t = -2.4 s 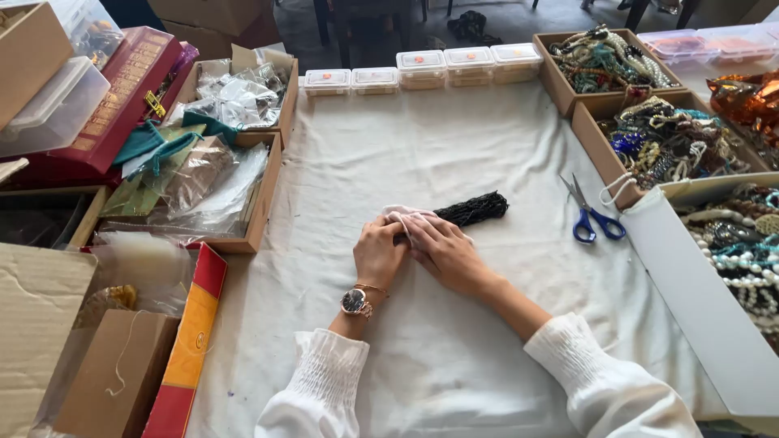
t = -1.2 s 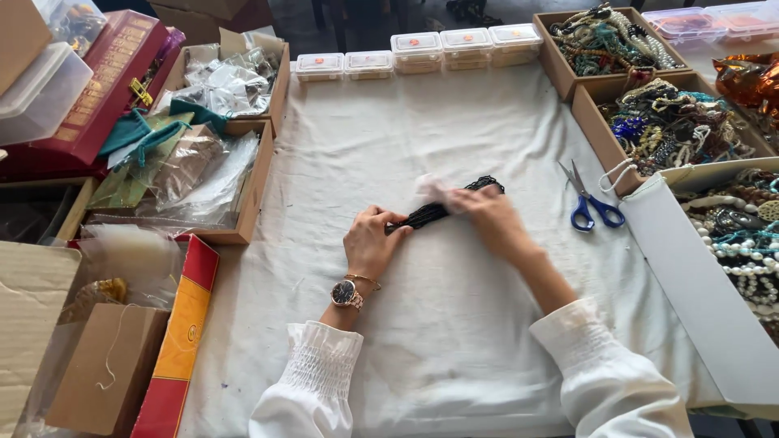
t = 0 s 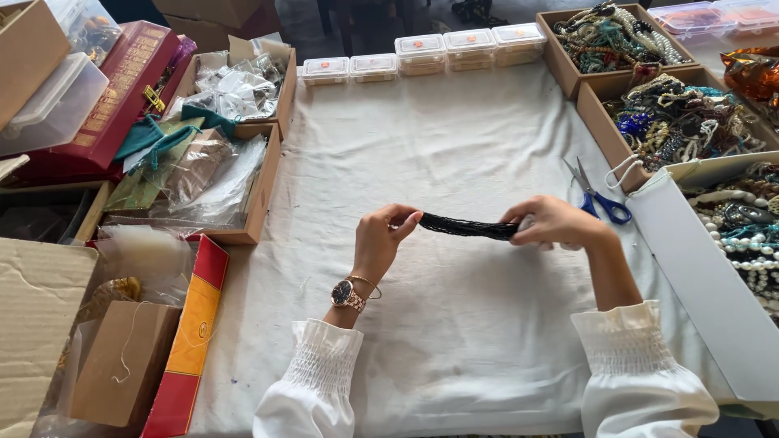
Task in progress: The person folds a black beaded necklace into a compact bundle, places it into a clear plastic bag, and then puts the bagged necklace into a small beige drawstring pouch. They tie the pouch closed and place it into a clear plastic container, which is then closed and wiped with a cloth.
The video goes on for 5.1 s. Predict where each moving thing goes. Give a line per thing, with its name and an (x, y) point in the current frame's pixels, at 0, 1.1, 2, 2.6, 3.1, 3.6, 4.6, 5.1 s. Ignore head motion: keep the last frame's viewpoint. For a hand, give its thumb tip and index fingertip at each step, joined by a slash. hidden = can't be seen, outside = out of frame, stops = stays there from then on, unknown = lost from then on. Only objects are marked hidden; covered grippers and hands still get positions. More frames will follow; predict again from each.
black beaded necklace: (466, 227) (442, 219) (450, 214) (477, 198) (471, 198) (447, 216) (458, 210) (479, 199)
pale pink cloth: (531, 227) (445, 192) (465, 178) (419, 209) (421, 204) (450, 185) (474, 180) (418, 199)
left hand: (420, 215)/(417, 214) (426, 237)/(419, 226) stops
right hand: (513, 242)/(500, 228) (461, 207)/(446, 195) (490, 196)/(474, 181) (455, 217)/(438, 203) (459, 216)/(439, 205) (474, 206)/(455, 192) (507, 189)/(496, 180) (444, 234)/(420, 219)

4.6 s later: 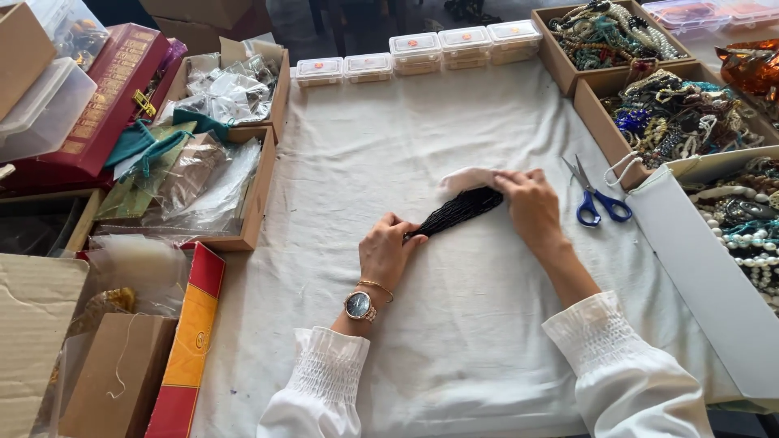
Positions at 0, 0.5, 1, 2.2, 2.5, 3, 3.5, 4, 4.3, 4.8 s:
black beaded necklace: (458, 211) (479, 199) (465, 207) (447, 210) (444, 213) (456, 203) (460, 205) (445, 206) (452, 211) (434, 208)
pale pink cloth: (472, 180) (418, 201) (518, 157) (575, 169) stops
left hand: (427, 238)/(418, 227) (426, 236)/(417, 230) (430, 235)/(420, 226) (406, 228)/(401, 217) (404, 231)/(397, 202) (424, 236)/(422, 228) (415, 210)/(413, 203) (400, 199)/(399, 188) (424, 195)/(411, 185) (492, 246)/(465, 222)
right hand: (506, 188)/(495, 180) (444, 236)/(419, 221) (507, 180)/(522, 146) (473, 221)/(472, 183) (483, 212)/(478, 199) (497, 204)/(497, 191) (500, 216)/(495, 195) (484, 230)/(483, 213) (496, 214)/(482, 203) (479, 200)/(470, 197)

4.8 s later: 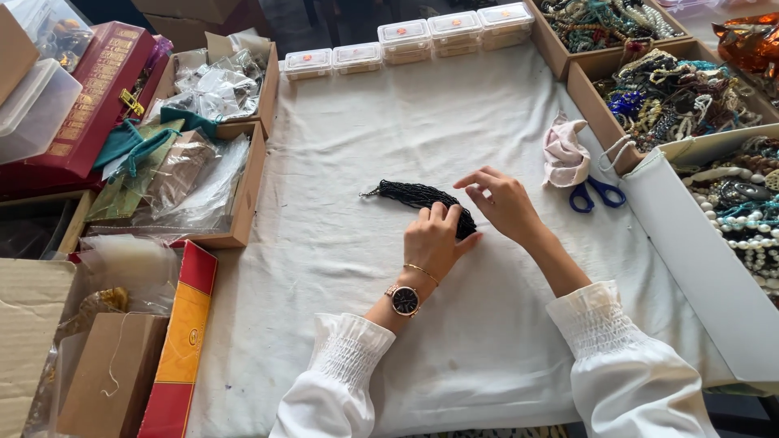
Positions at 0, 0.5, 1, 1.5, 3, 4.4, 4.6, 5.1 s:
black beaded necklace: (422, 197) (419, 197) (435, 194) (440, 195) (446, 208) (439, 202) (440, 203) (446, 209)
left hand: (482, 234)/(454, 210) (473, 240)/(466, 230) (456, 226)/(452, 210) (450, 224)/(451, 216) (437, 217)/(431, 178) (430, 215)/(417, 201) (435, 213)/(420, 210) (423, 221)/(430, 202)
right hand: (467, 188)/(458, 185) (461, 202)/(450, 218) (464, 206)/(465, 204) (464, 227)/(459, 212) (454, 234)/(440, 200) (445, 217)/(442, 209) (446, 214)/(443, 208) (450, 225)/(440, 207)

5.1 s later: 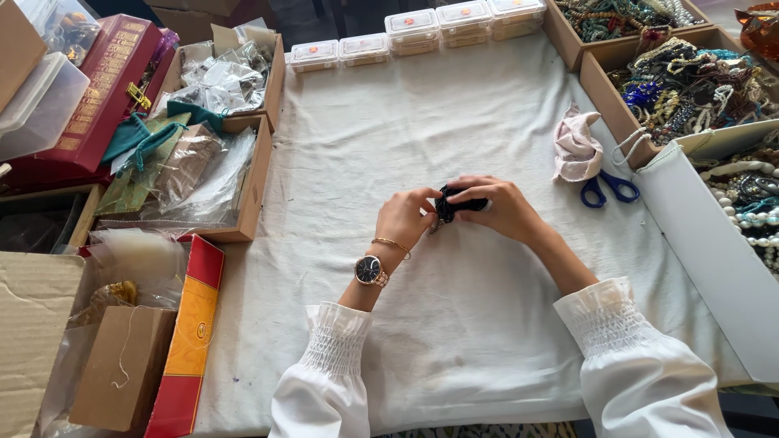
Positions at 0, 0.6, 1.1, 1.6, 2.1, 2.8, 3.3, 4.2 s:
left hand: (432, 214)/(440, 195) (446, 218)/(443, 208) (454, 230)/(454, 171) (461, 223)/(448, 176) (463, 222)/(446, 177) (450, 217)/(424, 169) (448, 222)/(447, 167) (462, 213)/(435, 166)
right hand: (460, 218)/(449, 200) (479, 203)/(466, 180) (471, 207)/(463, 192) (459, 218)/(449, 196) (463, 212)/(452, 198) (462, 210)/(452, 193) (464, 212)/(451, 183) (465, 203)/(449, 179)

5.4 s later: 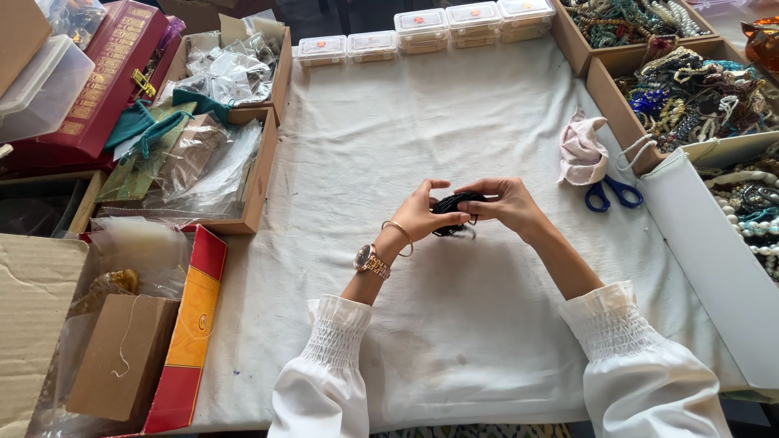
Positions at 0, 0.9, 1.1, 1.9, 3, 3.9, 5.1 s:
black beaded necklace: (454, 211) (449, 192) (450, 194) (454, 195) (458, 196) stops
left hand: (466, 220)/(440, 180) (447, 191)/(442, 176) (446, 192)/(443, 178) (449, 192)/(447, 185) (452, 192)/(444, 182) (458, 194)/(456, 182) (475, 229)/(471, 160)
right hand: (464, 205)/(458, 192) (451, 220)/(448, 173) (453, 225)/(449, 172) (459, 215)/(455, 179) (470, 195)/(465, 183) (509, 152)/(458, 180) (477, 180)/(453, 187)

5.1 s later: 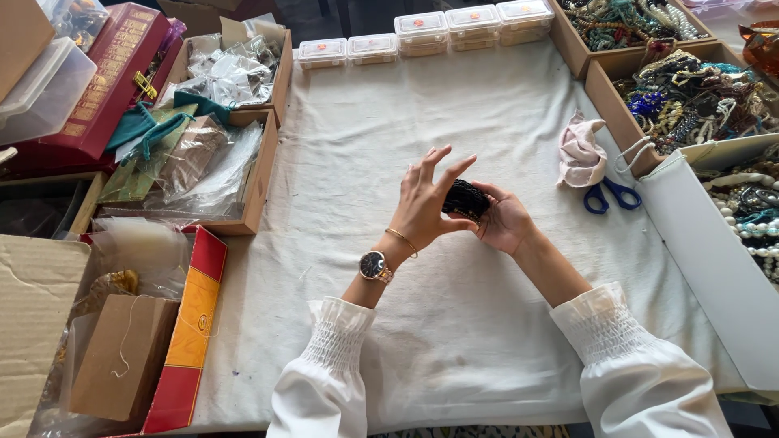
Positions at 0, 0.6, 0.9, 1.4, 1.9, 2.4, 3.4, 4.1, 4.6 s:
black beaded necklace: (465, 200) (480, 183) (508, 176) (502, 180) stops
clear plastic bag: (191, 157) (191, 157) (191, 157) (191, 157) (191, 162) (167, 147) (390, 182) (436, 209) (424, 200)
left hand: (478, 231)/(473, 162) (488, 210)/(450, 147) (353, 140)/(338, 119) (245, 173)/(245, 172) (226, 181)/(197, 172) (176, 172)/(168, 166) (389, 167)/(388, 145) (448, 208)/(452, 193) (459, 211)/(462, 190)
right hand: (480, 182)/(456, 189) (498, 172)/(472, 173) (523, 167)/(499, 164) (519, 170)/(496, 167) stops

